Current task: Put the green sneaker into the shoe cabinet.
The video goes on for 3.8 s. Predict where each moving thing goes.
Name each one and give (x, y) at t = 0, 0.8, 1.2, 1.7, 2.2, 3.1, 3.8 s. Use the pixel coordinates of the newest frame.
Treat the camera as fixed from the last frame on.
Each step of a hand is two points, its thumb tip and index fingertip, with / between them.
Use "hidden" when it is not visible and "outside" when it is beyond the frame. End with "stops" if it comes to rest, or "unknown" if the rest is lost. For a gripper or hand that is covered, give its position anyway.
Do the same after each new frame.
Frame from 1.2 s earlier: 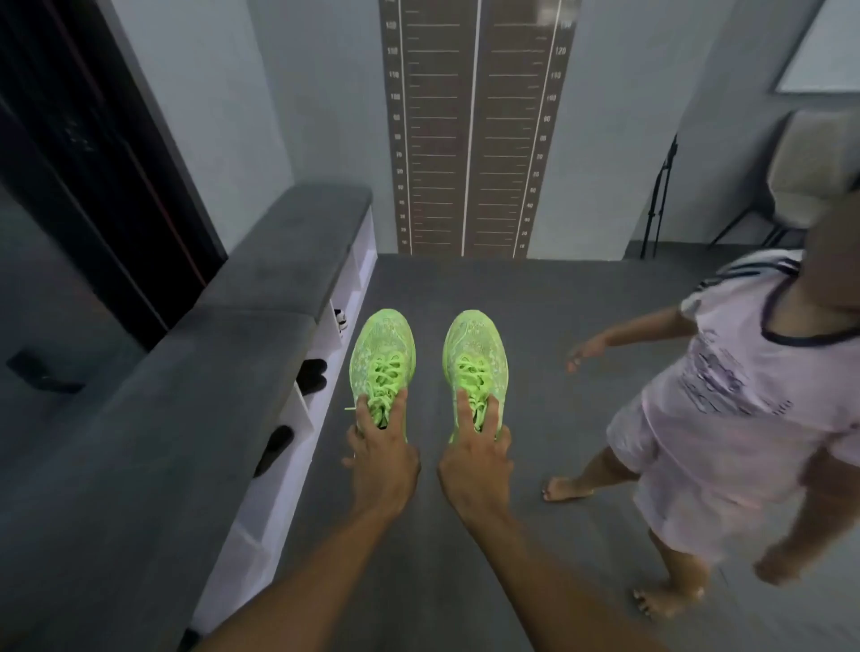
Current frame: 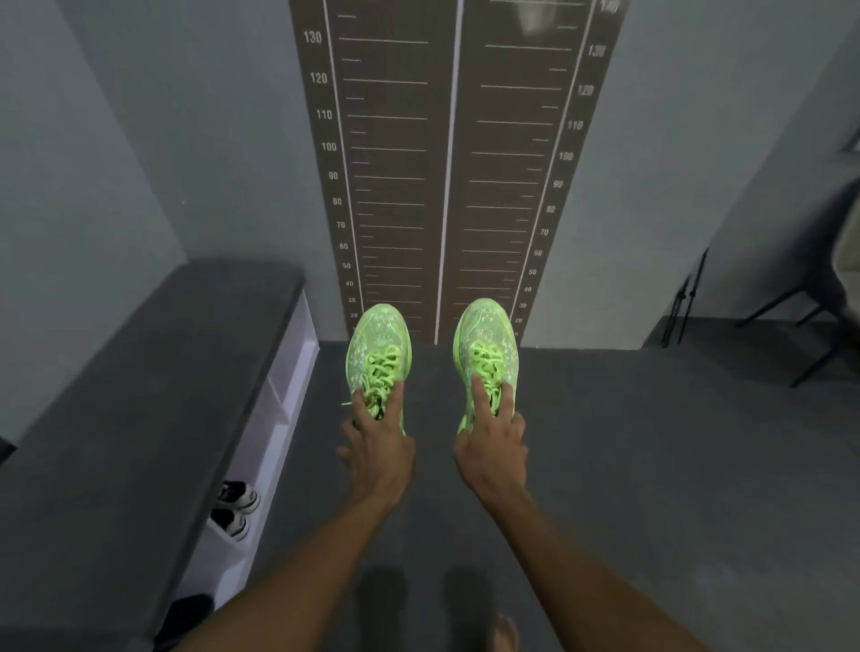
neon green sneaker: (379, 371) (320, 306) (301, 353) (293, 409) (264, 453) (233, 460) (259, 446)
neon green sneaker: (486, 367) (359, 274) (334, 319) (309, 386) (278, 427) (244, 437) (265, 427)
left hand: (404, 430)/(395, 375) (347, 311)/(320, 295) (320, 348)/(293, 345) (308, 393)/(281, 402) (278, 441)/(260, 445) (244, 444)/(227, 451) (270, 447)/(260, 458)
right hand: (468, 426)/(477, 369) (362, 295)/(346, 269) (330, 326)/(315, 321) (311, 397)/(292, 391) (281, 438)/(270, 433) (243, 449)/(226, 441) (270, 440)/(260, 435)

